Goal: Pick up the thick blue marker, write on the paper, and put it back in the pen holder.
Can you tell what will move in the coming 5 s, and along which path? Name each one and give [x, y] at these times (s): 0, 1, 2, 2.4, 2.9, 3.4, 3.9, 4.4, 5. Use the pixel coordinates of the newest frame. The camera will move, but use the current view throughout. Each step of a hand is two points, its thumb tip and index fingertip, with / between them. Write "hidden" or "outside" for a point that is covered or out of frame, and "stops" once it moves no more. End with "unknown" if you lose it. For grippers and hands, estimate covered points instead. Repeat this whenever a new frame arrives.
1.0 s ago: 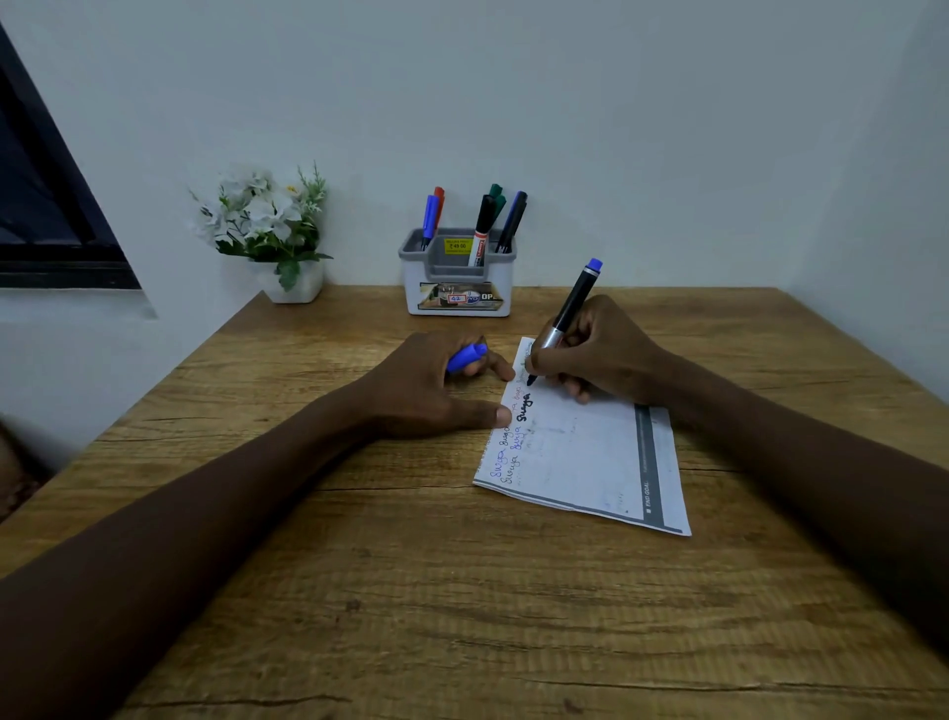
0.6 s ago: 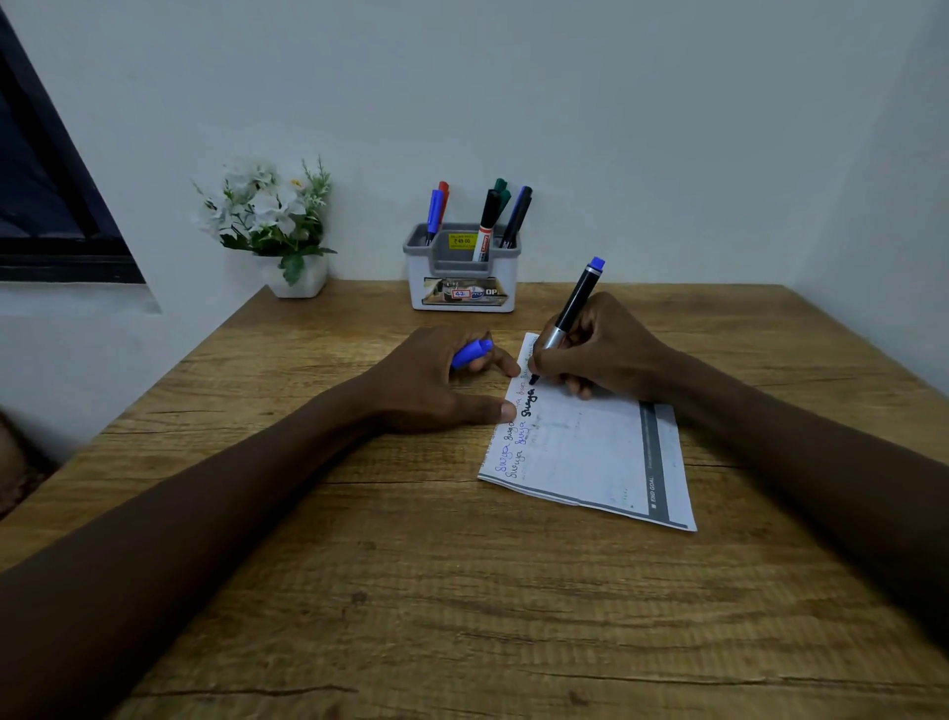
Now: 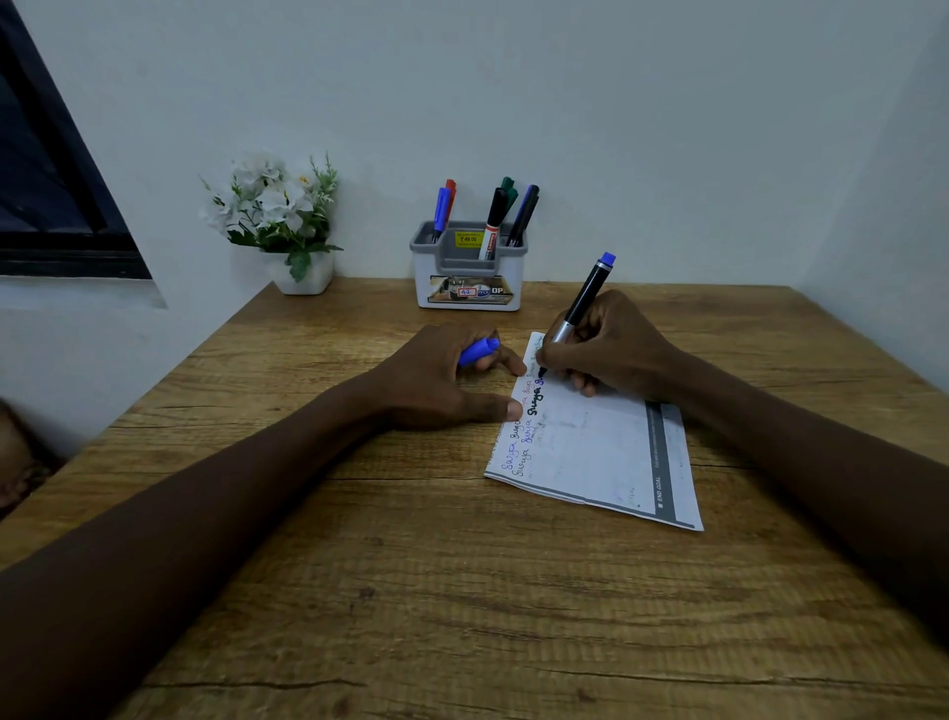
thick blue marker with black and silver barrel: [578, 309] [580, 306] [593, 288] [558, 310] [528, 336] [518, 339] [505, 334] [525, 265] [484, 196]
blue marker cap: [479, 350] [478, 350] [473, 341] [471, 337] [469, 340] [463, 344] [458, 334] [515, 227] [492, 154]
left hand: [518, 406]/[521, 368] [518, 406]/[521, 370] [492, 320]/[498, 358] [497, 351]/[493, 325] [496, 355]/[493, 323] [488, 357]/[485, 320] [489, 351]/[493, 320] [464, 317]/[456, 281] [458, 313]/[447, 281]
right hand: [542, 358]/[554, 362] [545, 344]/[559, 351] [540, 317]/[559, 311] [573, 293]/[544, 304] [545, 337]/[539, 337] [527, 333]/[525, 342] [505, 330]/[501, 349] [525, 268]/[525, 216] [478, 199]/[492, 128]

